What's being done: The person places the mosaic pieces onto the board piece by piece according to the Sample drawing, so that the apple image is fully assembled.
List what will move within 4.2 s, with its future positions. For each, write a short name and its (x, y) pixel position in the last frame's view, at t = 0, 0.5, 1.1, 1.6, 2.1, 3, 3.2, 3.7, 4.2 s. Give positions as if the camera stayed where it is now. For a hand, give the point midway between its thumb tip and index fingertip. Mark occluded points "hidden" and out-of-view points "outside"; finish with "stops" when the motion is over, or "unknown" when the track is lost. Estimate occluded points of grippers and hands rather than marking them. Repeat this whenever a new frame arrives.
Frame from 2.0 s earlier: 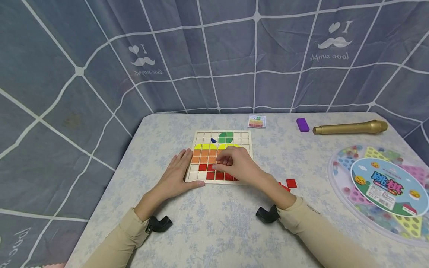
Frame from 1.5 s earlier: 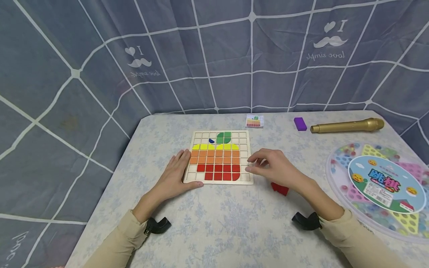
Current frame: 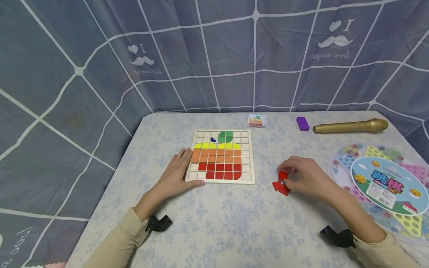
red square mosaic tile: (283, 176) (238, 171) (211, 173) (202, 176) stops
right hand: (281, 177) (236, 172) (207, 175) (198, 178) (204, 178) (251, 178) (260, 179) (276, 185) (279, 187)

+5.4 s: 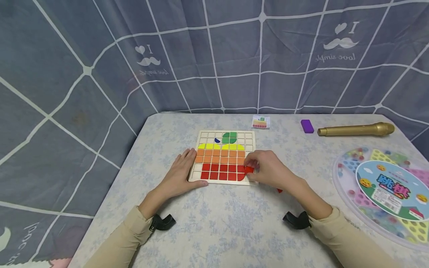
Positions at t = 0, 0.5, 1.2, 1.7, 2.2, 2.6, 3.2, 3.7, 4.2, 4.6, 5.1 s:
red square mosaic tile: (249, 170) (221, 167) (201, 167) stops
red quarter-circle mosaic tile: (280, 191) (280, 191) (280, 191) (280, 191) (280, 191) (280, 189) (280, 187) (277, 187) (266, 182) (242, 174) (212, 171)
right hand: (246, 172) (215, 168) (196, 169) (195, 171) (221, 172) (250, 171) (275, 189) (274, 189) (264, 184) (240, 173) (209, 170)

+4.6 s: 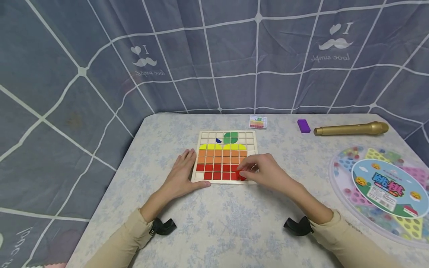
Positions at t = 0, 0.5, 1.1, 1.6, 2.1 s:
red quarter-circle mosaic tile: (240, 174) (210, 172) (202, 175) stops
right hand: (237, 173) (207, 170) (198, 173) (197, 176) (197, 177)

